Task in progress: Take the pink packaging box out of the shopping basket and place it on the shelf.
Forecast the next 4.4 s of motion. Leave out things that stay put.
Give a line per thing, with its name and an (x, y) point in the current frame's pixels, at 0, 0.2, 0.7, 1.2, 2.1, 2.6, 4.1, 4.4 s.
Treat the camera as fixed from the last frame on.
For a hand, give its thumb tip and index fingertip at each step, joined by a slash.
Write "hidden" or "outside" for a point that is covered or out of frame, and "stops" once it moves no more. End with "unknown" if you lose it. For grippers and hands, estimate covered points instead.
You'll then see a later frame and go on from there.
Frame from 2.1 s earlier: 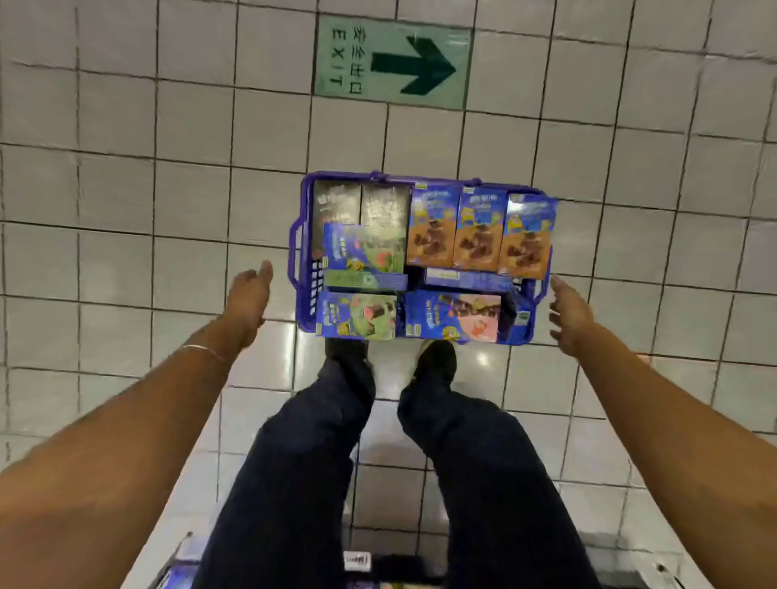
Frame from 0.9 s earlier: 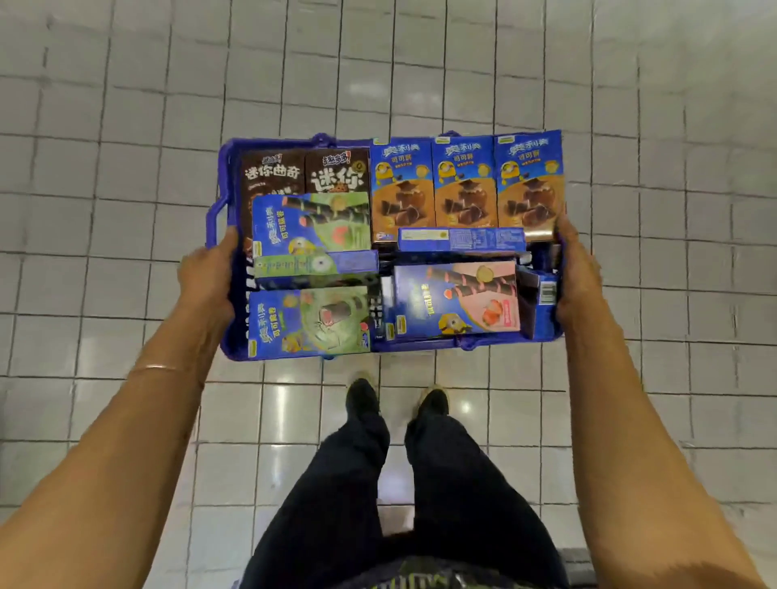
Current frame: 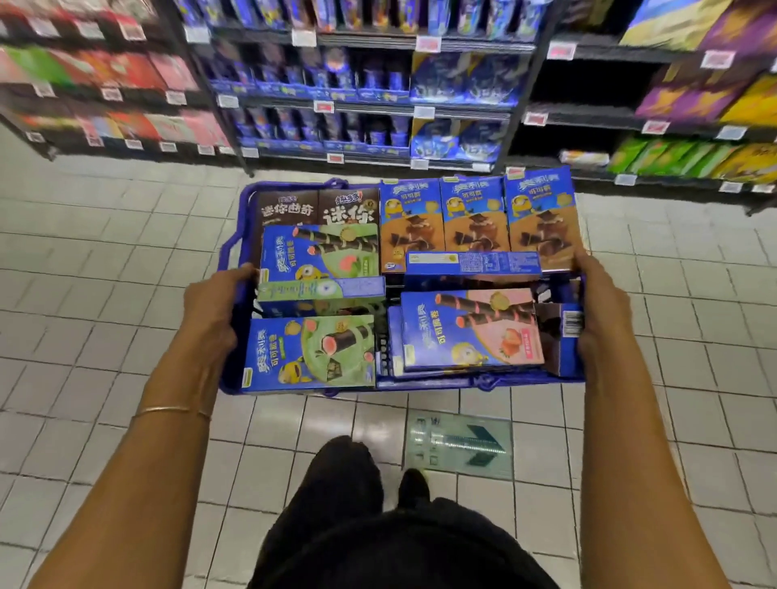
blue shopping basket: (407, 287) (374, 205) (362, 91) (379, 104) (382, 178) (382, 178) (374, 169) (374, 169)
pink and blue wafer roll box: (471, 328) (471, 328) (471, 328) (471, 328) (471, 328) (471, 328) (386, 149) (377, 150)
left hand: (254, 264)/(245, 282) (246, 190)/(238, 206) (269, 81)/(261, 99) (313, 101)/(311, 105) (338, 172)/(336, 177) (340, 161)/(329, 164) (376, 145)/(384, 148) (374, 147)/(375, 146)
right hand: (568, 252)/(556, 273) (510, 169)/(507, 195) (472, 70)/(467, 98) (455, 100)/(452, 117) (435, 175)/(435, 184) (435, 174)/(434, 187) (395, 141)/(390, 145) (391, 156)/(394, 156)

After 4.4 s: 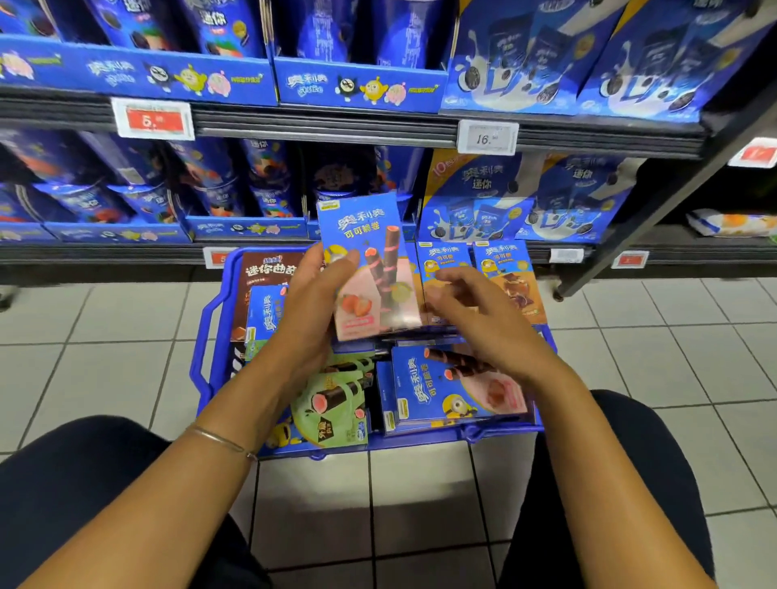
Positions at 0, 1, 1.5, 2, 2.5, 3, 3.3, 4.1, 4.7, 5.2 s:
pink and blue wafer roll box: (368, 266) (347, 279) hidden hidden hidden hidden hidden hidden hidden hidden
pink and blue wafer roll box: (458, 383) (382, 274) (362, 263) (345, 249) (344, 278) hidden hidden hidden hidden hidden
pink and blue wafer roll box: hidden (426, 391) (443, 391) (447, 365) (391, 268) (398, 274) (384, 271) (376, 261) (297, 256) hidden
pink and blue wafer roll box: (536, 385) (536, 385) (536, 385) (536, 385) (536, 385) (536, 385) (536, 385) (523, 284) (348, 259) hidden
left hand: (358, 256)/(358, 251) (379, 268)/(379, 251) (368, 261)/(364, 251) (350, 251)/(346, 244) (356, 236)/(357, 250) (381, 260)/(383, 258) (374, 265)/(369, 262) (361, 255)/(356, 254) (302, 226)/(311, 236) unknown
right hand: (429, 290)/(427, 281) (392, 244)/(419, 257) (413, 380)/(410, 346) (447, 359)/(442, 320) (406, 236)/(411, 240) (405, 247)/(413, 238) (481, 271)/(498, 295) (566, 257)/(566, 233) (371, 262)/(375, 257) unknown

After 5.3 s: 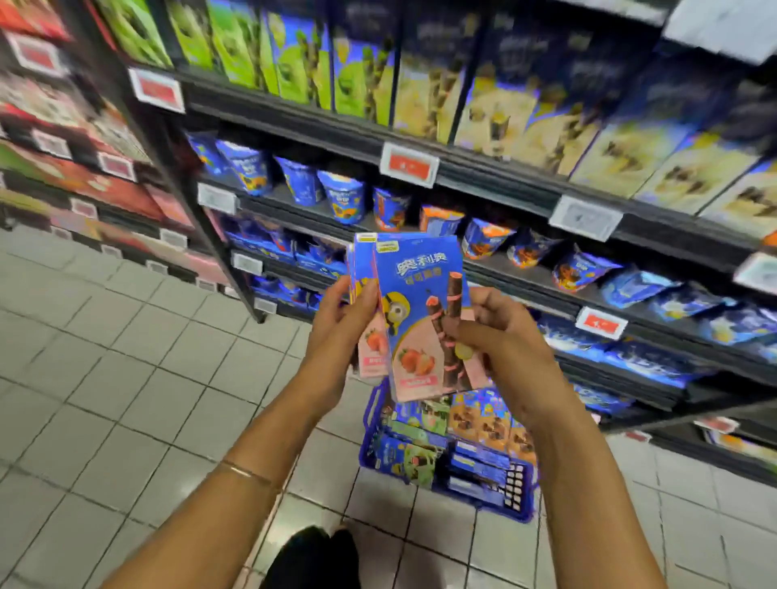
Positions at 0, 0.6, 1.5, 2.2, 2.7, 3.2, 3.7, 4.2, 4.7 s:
pink and blue wafer roll box: (368, 310) hidden hidden hidden hidden hidden hidden hidden outside

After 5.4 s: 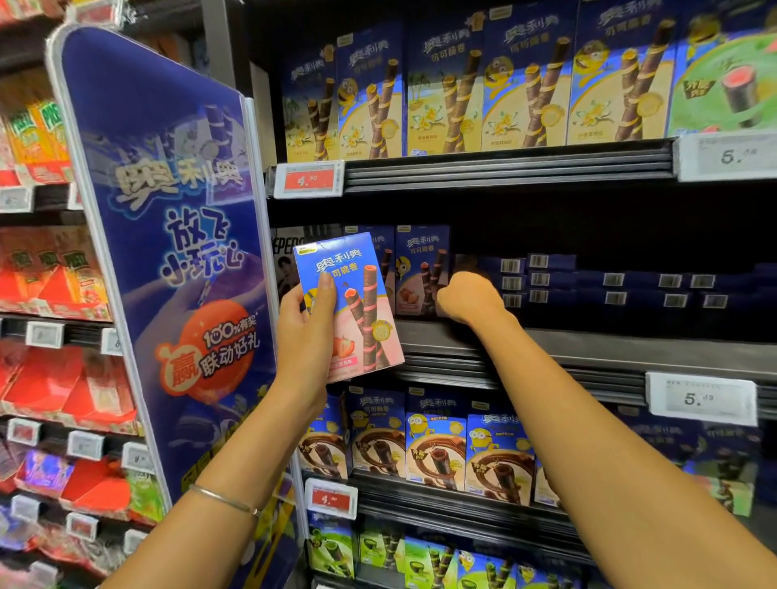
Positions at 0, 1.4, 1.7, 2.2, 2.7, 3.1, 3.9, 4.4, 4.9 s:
pink and blue wafer roll box: hidden (354, 305) (350, 310) (356, 313) (383, 308) (438, 285) (559, 278) (538, 274) (536, 274)
pink and blue wafer roll box: (350, 306) (485, 274) (476, 272) (476, 272) (489, 265) stops
left hand: (323, 275)/(330, 288) (332, 289)/(334, 288) (328, 293)/(333, 292) (334, 294)/(338, 293) (359, 289)/(358, 284) (415, 267)/(412, 260) (386, 285)/(336, 278) (395, 284)/(332, 242) (385, 289)/(341, 252)
right hand: (444, 291)/(454, 293) (509, 287)/(516, 291) (489, 293)/(505, 281) (498, 295)/(509, 287) (435, 263)/(450, 259) (442, 275)/(460, 272) (570, 279)/(584, 281) (543, 274)/(564, 276) (524, 275)/(560, 263)

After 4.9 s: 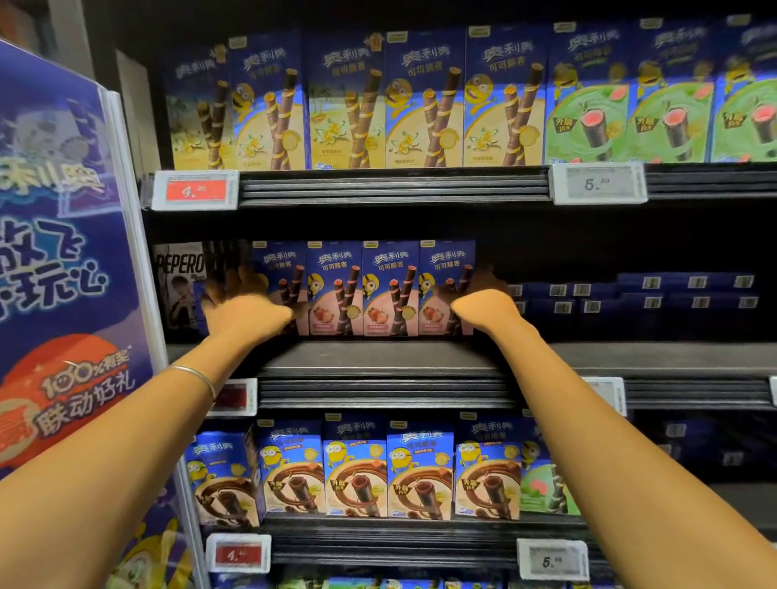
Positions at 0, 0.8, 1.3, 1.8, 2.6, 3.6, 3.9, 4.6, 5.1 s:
left hand: (297, 309)/(248, 270) (290, 301)/(254, 303) (342, 312)/(306, 289) outside outside outside outside outside outside
right hand: (436, 290)/(467, 277) (437, 297)/(473, 280) (492, 300)/(506, 280) outside outside outside outside outside outside

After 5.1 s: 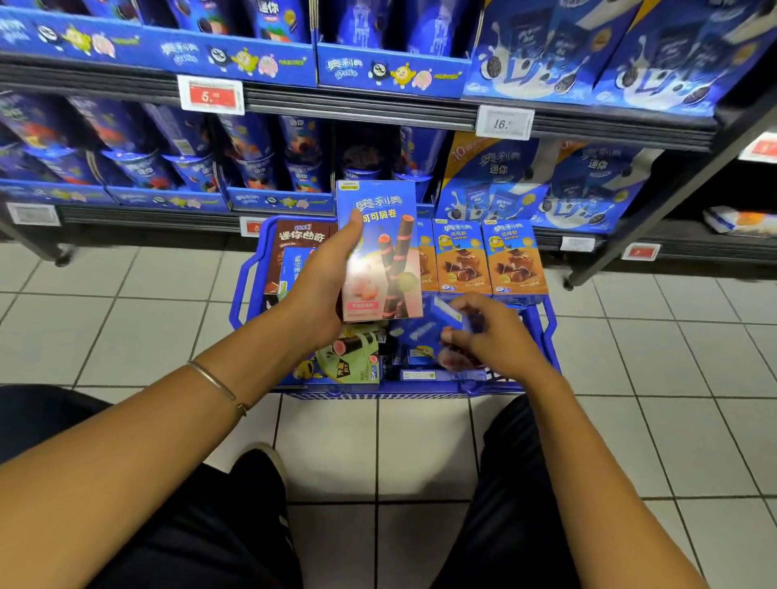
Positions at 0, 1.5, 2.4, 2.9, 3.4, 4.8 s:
pink and blue wafer roll box: (435, 330) (378, 239) (355, 223) hidden hidden hidden
pink and blue wafer roll box: hidden (438, 311) (478, 230) (386, 232) (382, 240) (384, 227)
pink and blue wafer roll box: hidden (434, 359) (434, 359) (434, 359) (434, 359) (419, 349)
left hand: (363, 214)/(380, 235) (377, 222)/(376, 237) (343, 194)/(364, 216) (323, 188)/(381, 225) (373, 191)/(370, 215) (365, 192)/(405, 223)
right hand: (445, 334)/(449, 317) (452, 325)/(453, 305) (508, 208)/(503, 223) (415, 206)/(400, 226) (413, 218)/(384, 234) (426, 360)/(427, 346)

